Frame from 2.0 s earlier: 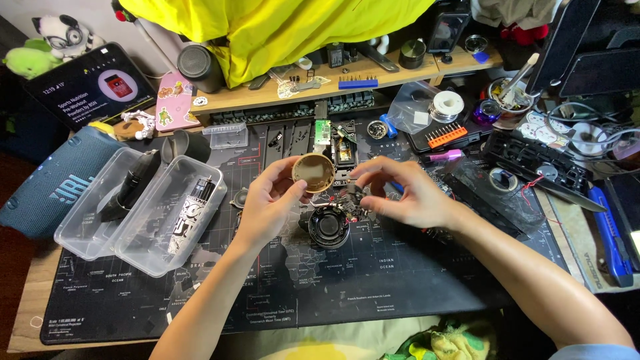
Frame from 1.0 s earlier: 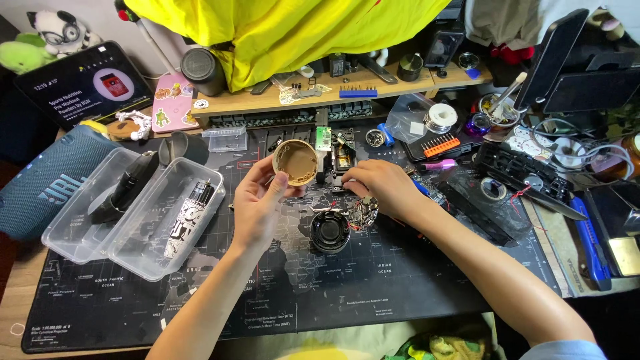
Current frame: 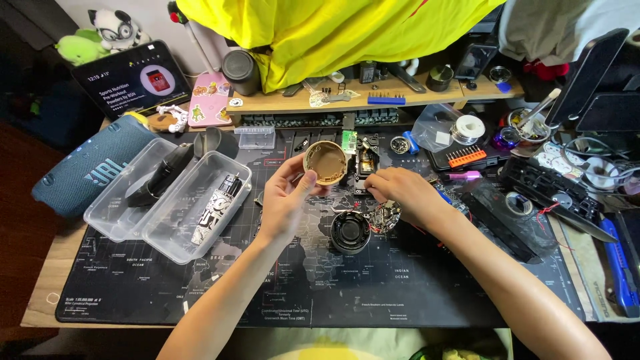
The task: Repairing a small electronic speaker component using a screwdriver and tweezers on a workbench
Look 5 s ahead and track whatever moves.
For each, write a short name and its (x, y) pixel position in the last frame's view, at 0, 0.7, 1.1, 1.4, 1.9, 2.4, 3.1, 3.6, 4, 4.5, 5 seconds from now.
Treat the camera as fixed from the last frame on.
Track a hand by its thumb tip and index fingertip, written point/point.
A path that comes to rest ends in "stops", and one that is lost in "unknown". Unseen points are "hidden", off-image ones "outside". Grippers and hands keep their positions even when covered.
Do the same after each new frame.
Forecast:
tan round plastic cap: (325, 162) (338, 175) (341, 182) (340, 191) (339, 193) (351, 209) (363, 222) (371, 230) stops
left hand: (313, 171)/(313, 152) (332, 185)/(319, 148) (343, 202)/(328, 163) (344, 212)/(326, 173) (347, 218)/(324, 178) (367, 241)/(342, 187) (376, 251)/(358, 206) (383, 253)/(369, 217) (380, 262)/(364, 218) (378, 265)/(366, 220) (380, 268)/(364, 212)
right hand: (373, 190)/(379, 191) (389, 176)/(387, 172) (386, 182)/(383, 175) (391, 183)/(384, 177) (384, 185)/(381, 179) (384, 191)/(383, 186) (376, 212)/(375, 199) (374, 213)/(375, 205) (374, 215)/(376, 205) (375, 217)/(375, 210) (372, 218)/(371, 210)

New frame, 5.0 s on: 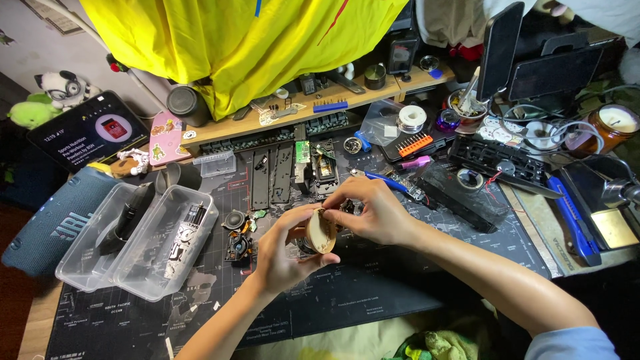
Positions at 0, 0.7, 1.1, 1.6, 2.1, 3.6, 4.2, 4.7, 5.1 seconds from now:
tan round plastic cap: (321, 231) (327, 220) (347, 174) (344, 174) (339, 187) (331, 214) stops
small circuit board assembly with wires: hidden hidden (342, 216) (327, 221) (316, 217) stops
black round speaker housing: (305, 240) (305, 240) (322, 232) (310, 245) (303, 247) (298, 239) stops
left hand: (336, 264)/(311, 214) (345, 263)/(314, 201) (352, 235)/(338, 202) (338, 245)/(324, 207) (328, 241)/(311, 203) (322, 232)/(311, 194) stops
right hand: (324, 218)/(322, 210) (331, 202)/(328, 197) (354, 164)/(355, 157) (352, 166)/(359, 161) (351, 178)/(345, 167) (343, 211)/(326, 196) (337, 212)/(314, 196) (337, 234)/(312, 191) (338, 232)/(314, 193)

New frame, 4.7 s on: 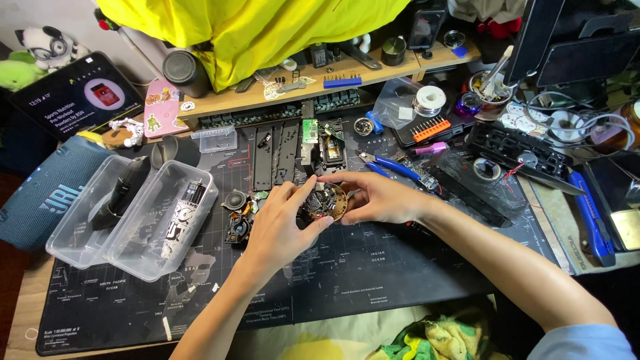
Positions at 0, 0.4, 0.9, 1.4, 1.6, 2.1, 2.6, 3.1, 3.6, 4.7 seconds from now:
tan round plastic cap: (334, 202) (335, 203) (333, 219) (334, 216) (335, 211) (333, 206) (336, 197) (340, 196) (340, 195) (345, 212)
small circuit board assembly with wires: (319, 201) (320, 202) (316, 200) (311, 197) (307, 195) (306, 195) (309, 196) (312, 198) (315, 199) (299, 193)
left hand: (327, 219)/(315, 179) (326, 219)/(314, 178) (325, 219)/(313, 180) (320, 216)/(306, 177) (319, 217)/(302, 171) (336, 228)/(331, 183) (331, 224)/(340, 184) (323, 222)/(323, 197) (321, 218)/(326, 186) (315, 208)/(304, 161)
right hand: (342, 223)/(318, 176) (344, 221)/(319, 178) (336, 217)/(319, 196) (347, 201)/(323, 191) (348, 194)/(323, 183) (344, 193)/(322, 179) (349, 192)/(329, 177) (355, 190)/(333, 191) (354, 191)/(343, 193) (331, 209)/(330, 201)

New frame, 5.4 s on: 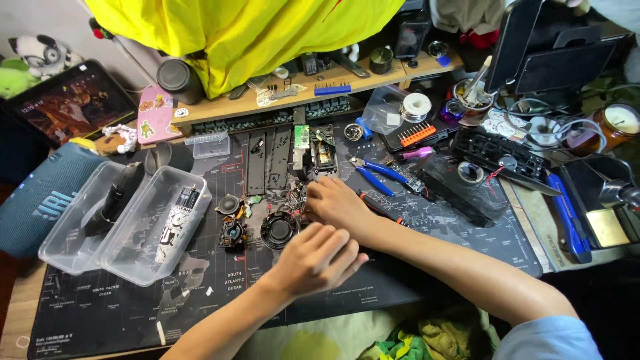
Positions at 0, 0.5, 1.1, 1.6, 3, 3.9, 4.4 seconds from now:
left hand: (369, 254)/(351, 248) (315, 209)/(299, 168) (299, 203)/(300, 177) (302, 202)/(305, 180) (302, 196)/(308, 179) stops
right hand: (304, 217)/(311, 205) (325, 188)/(320, 179) (317, 196)/(313, 188) (313, 199)/(312, 190) (312, 197)/(309, 190) (309, 197)/(308, 191) (310, 195)/(310, 186)

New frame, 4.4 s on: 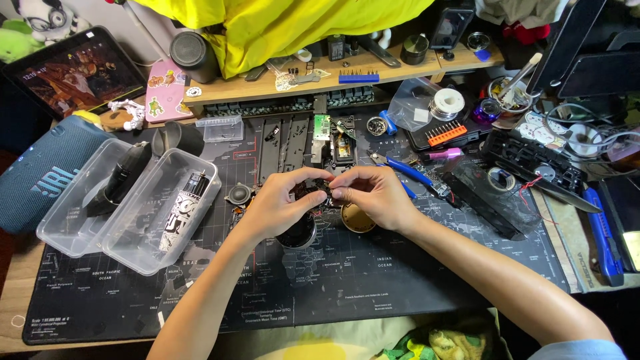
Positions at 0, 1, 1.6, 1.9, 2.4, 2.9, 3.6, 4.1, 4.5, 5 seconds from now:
tan round plastic cap: (358, 216) (358, 216) (358, 216) (357, 215) (350, 193) (347, 187) (344, 184) (345, 177) (347, 170) (351, 171)
right hand: (330, 192)/(330, 182) (332, 191)/(332, 182) (354, 176)/(351, 174) (355, 203)/(357, 198) (350, 177)/(345, 169) (351, 174)/(341, 166) (355, 169)/(343, 164) (357, 168)/(345, 161) (361, 167)/(350, 159) (361, 173)/(357, 148)

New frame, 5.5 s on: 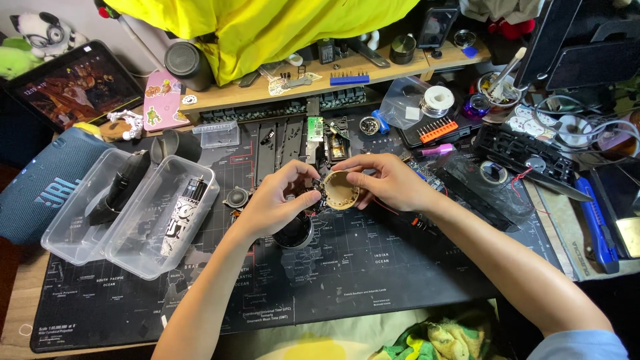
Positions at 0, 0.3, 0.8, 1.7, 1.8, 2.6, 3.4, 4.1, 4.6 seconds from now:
tan round plastic cap: (341, 189) (333, 186) (330, 193) (328, 189) (328, 190) (323, 177) (298, 155) (309, 188) (318, 192)
left hand: (320, 196)/(317, 179) (320, 195)/(315, 179) (321, 193)/(317, 176) (321, 193)/(318, 177) (320, 192)/(319, 175) (302, 173)/(307, 171) (280, 160)/(279, 157) (302, 177)/(308, 159) (323, 194)/(324, 170)
right hand: (346, 175)/(334, 166) (345, 196)/(326, 160) (340, 205)/(321, 168) (340, 195)/(325, 167) (341, 194)/(326, 167) (372, 214)/(371, 209) (367, 208)/(361, 208) (345, 189)/(340, 179) (340, 190)/(340, 180)

